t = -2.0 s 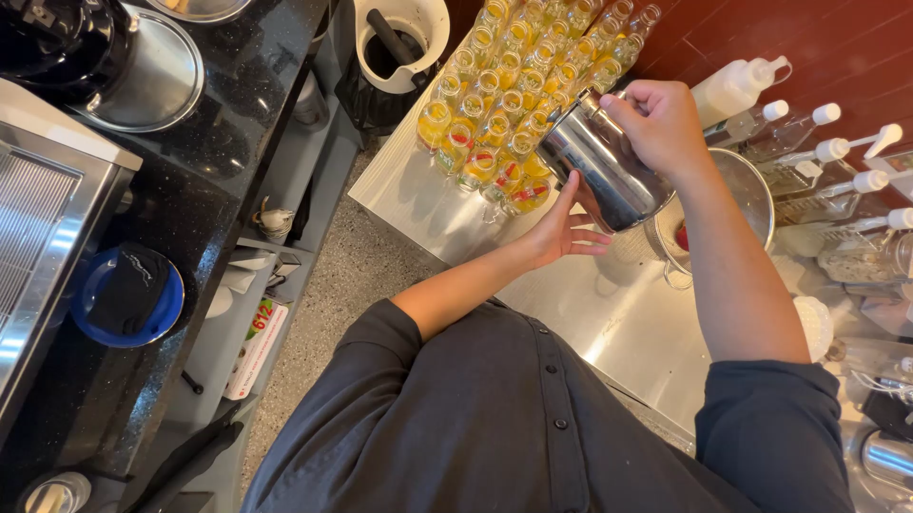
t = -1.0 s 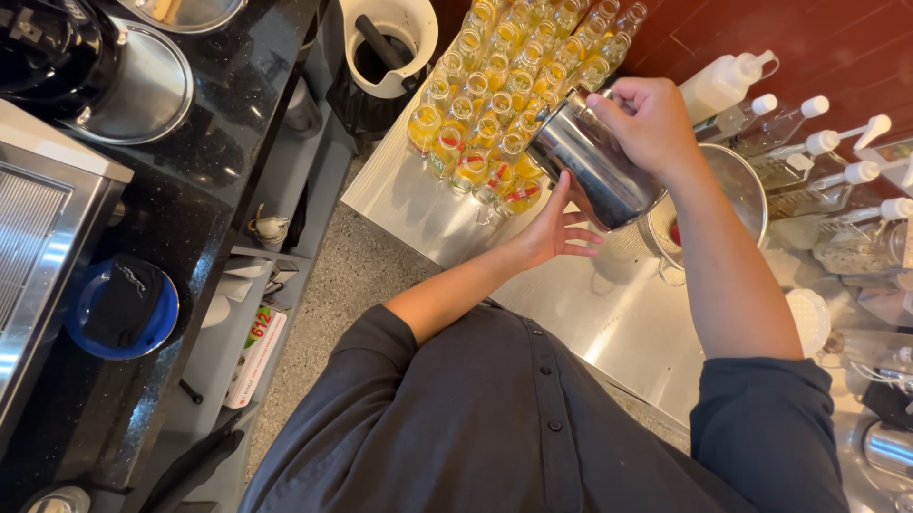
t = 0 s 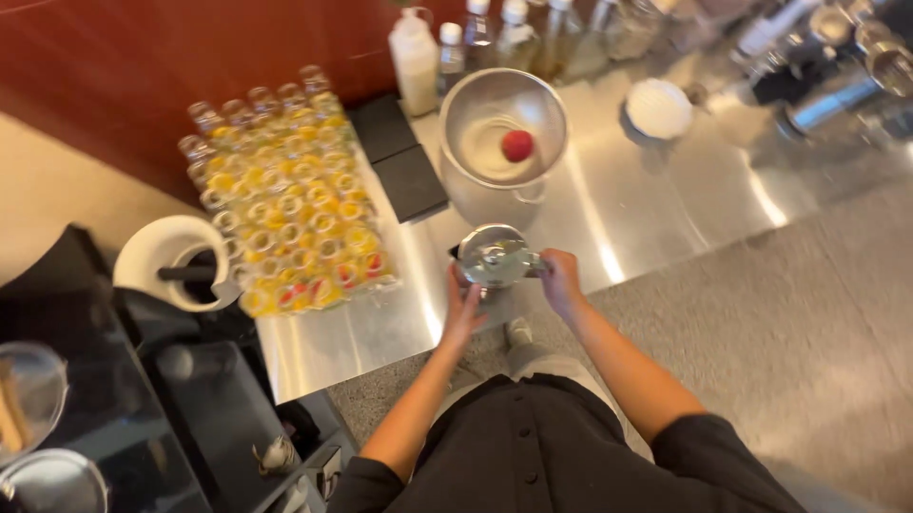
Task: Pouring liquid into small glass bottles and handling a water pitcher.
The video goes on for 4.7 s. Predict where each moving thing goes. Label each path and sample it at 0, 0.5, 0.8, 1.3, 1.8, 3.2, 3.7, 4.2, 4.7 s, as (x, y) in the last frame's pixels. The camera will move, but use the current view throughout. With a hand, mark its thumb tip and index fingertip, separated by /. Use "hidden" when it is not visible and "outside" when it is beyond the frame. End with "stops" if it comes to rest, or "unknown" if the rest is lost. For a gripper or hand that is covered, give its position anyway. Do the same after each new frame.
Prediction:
stainless steel lidded pitcher: (494, 261) (378, 364) stops
stainless steel lidded pitcher: (842, 94) (842, 94) (842, 94) (842, 94) (842, 94) (870, 136) outside outside outside
clear water pitcher with green lid: hidden outside outside outside outside (879, 152) outside outside (912, 307)
left hand: (479, 281)/(447, 266) (451, 292)/(444, 284) (575, 299)/(588, 308) (835, 283)/(829, 290) outside (742, 228)/(719, 221) (835, 257)/(856, 262) outside outside
right hand: (537, 257)/(539, 271) (557, 262)/(553, 253) (715, 318)/(710, 315) outside/(893, 351) outside outside/(908, 134) outside outside (877, 242)/(882, 244)

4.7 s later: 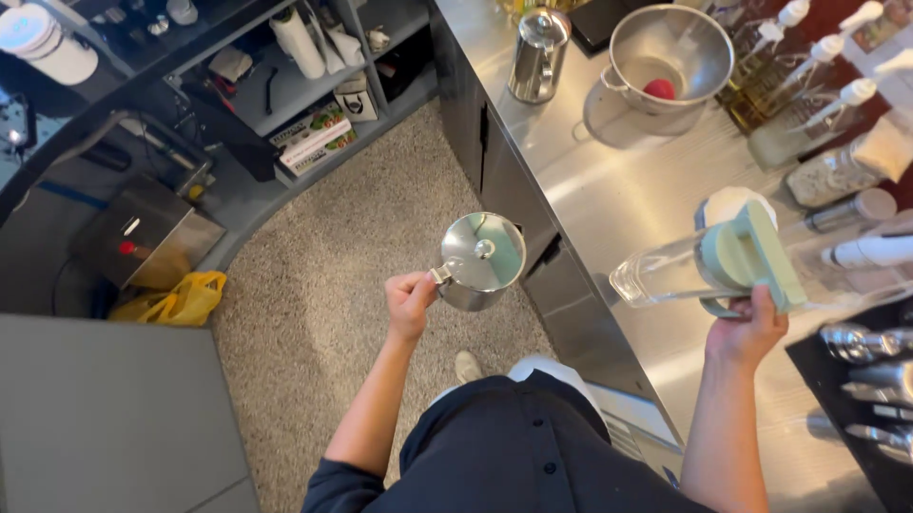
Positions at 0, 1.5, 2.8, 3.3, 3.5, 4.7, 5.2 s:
stainless steel lidded pitcher: (479, 259) outside outside outside outside outside outside
clear water pitcher with green lid: (702, 265) outside stops
left hand: (430, 280)/(425, 303) outside outside outside outside outside outside
right hand: (767, 290)/(767, 293) (587, 146)/(573, 156) (511, 131)/(495, 143) (508, 132)/(496, 143) (503, 124)/(491, 134) (501, 139)/(493, 144) (500, 142)/(492, 148)

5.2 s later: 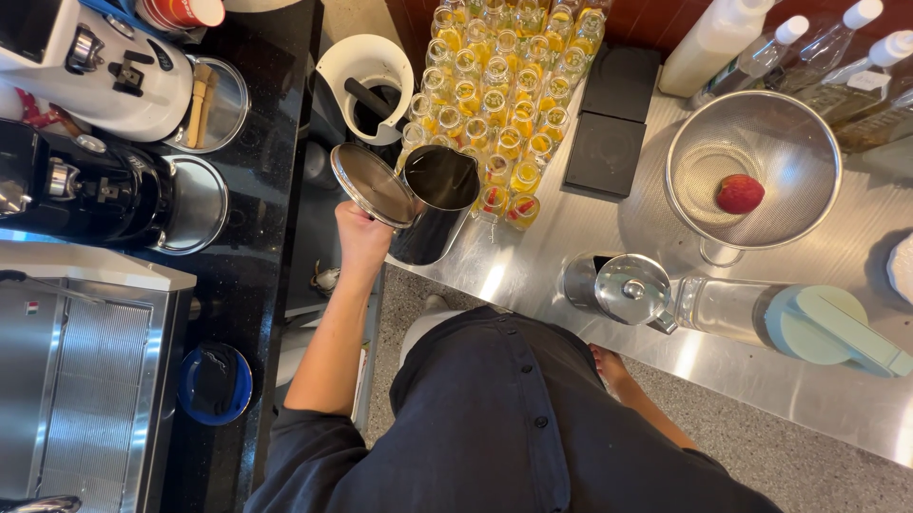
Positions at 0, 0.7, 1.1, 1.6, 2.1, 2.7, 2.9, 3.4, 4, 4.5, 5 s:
stainless steel lidded pitcher: (434, 202) (431, 203) (428, 203) (427, 206) (428, 208) (431, 206) (430, 205) (413, 195) (408, 200) stops
left hand: (410, 200)/(404, 200) (408, 195)/(408, 204) (400, 197)/(395, 222) (399, 202)/(390, 231) (400, 204)/(389, 233) (400, 202)/(387, 229) (399, 201)/(389, 230) (388, 194)/(383, 195) (381, 187)/(367, 224) stops
right hand: (591, 340)/(585, 348) (567, 330)/(557, 325) (563, 282)/(571, 255) (563, 260)/(569, 241) (564, 255)/(570, 241) (557, 257)/(563, 247) stops

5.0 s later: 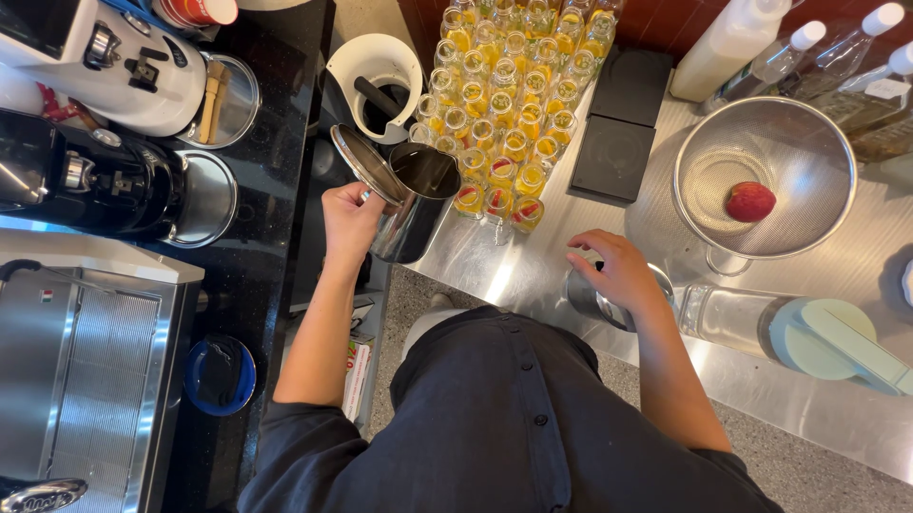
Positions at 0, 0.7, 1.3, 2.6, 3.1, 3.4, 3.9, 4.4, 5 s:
stainless steel lidded pitcher: (414, 200) (412, 202) (407, 203) (403, 202) (403, 199) (405, 193) (393, 186) (383, 189) (384, 195)
left hand: (390, 189)/(381, 219) (389, 186)/(373, 221) (390, 179)/(374, 218) (387, 177)/(377, 209) (387, 176)/(378, 207) (388, 171)/(378, 206) (368, 165)/(355, 201) stops

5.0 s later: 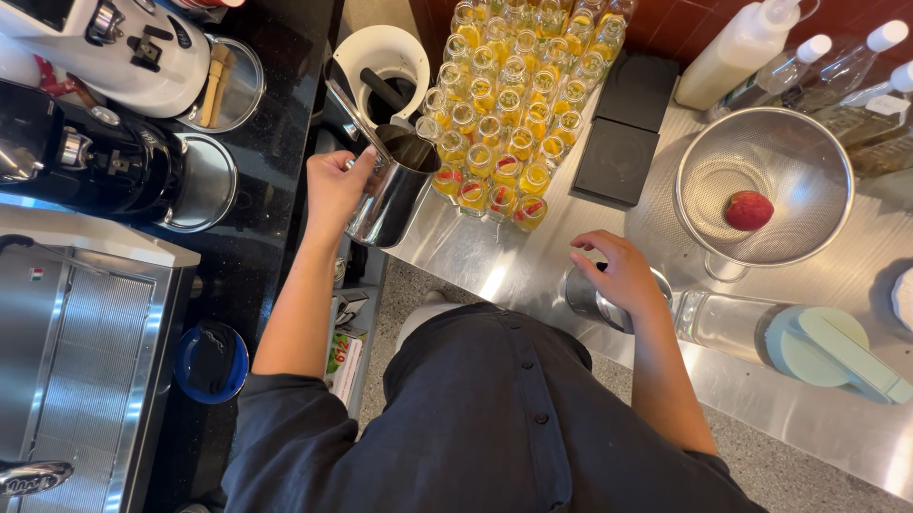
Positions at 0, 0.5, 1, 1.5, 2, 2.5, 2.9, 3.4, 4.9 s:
stainless steel lidded pitcher: (392, 184) (390, 182) (388, 180) (389, 179) (390, 179) (389, 178) (387, 177) (384, 177) (377, 155)
left hand: (375, 153)/(365, 185) (373, 151)/(365, 182) (371, 147)/(364, 178) (372, 141)/(363, 173) (380, 139)/(366, 173) (379, 139)/(363, 172) (377, 138)/(362, 170) (375, 136)/(362, 168) (356, 124)/(337, 159)

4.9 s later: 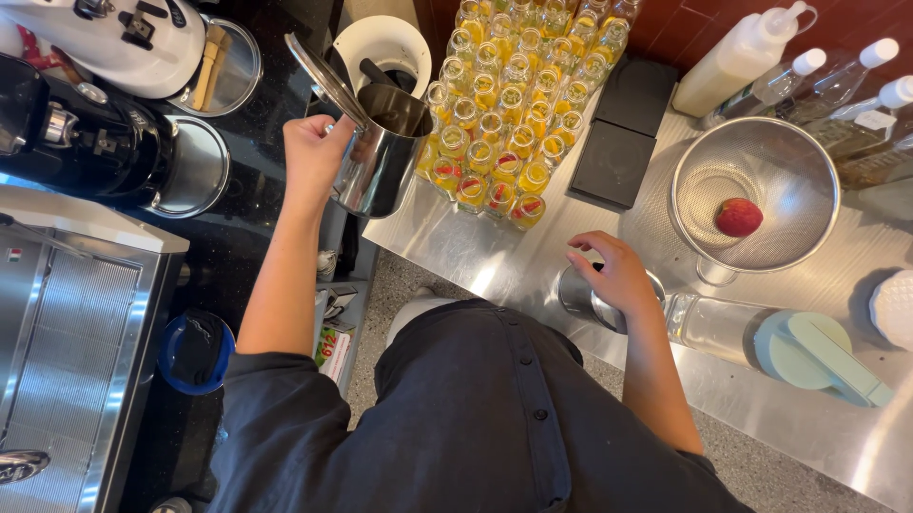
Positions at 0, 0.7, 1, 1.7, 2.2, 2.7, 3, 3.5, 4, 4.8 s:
stainless steel lidded pitcher: (379, 148) (375, 159) (374, 161) (372, 163) (369, 161) (365, 161) (365, 160) (363, 159) (362, 157) (360, 153)
left hand: (358, 116)/(338, 151) (354, 120)/(340, 150) (358, 120)/(345, 151) (359, 118)/(344, 147) (353, 113)/(341, 142) (350, 111)/(339, 141) (350, 109)/(339, 138) (351, 107)/(339, 136) (352, 107)/(338, 135) (350, 100)/(332, 132)

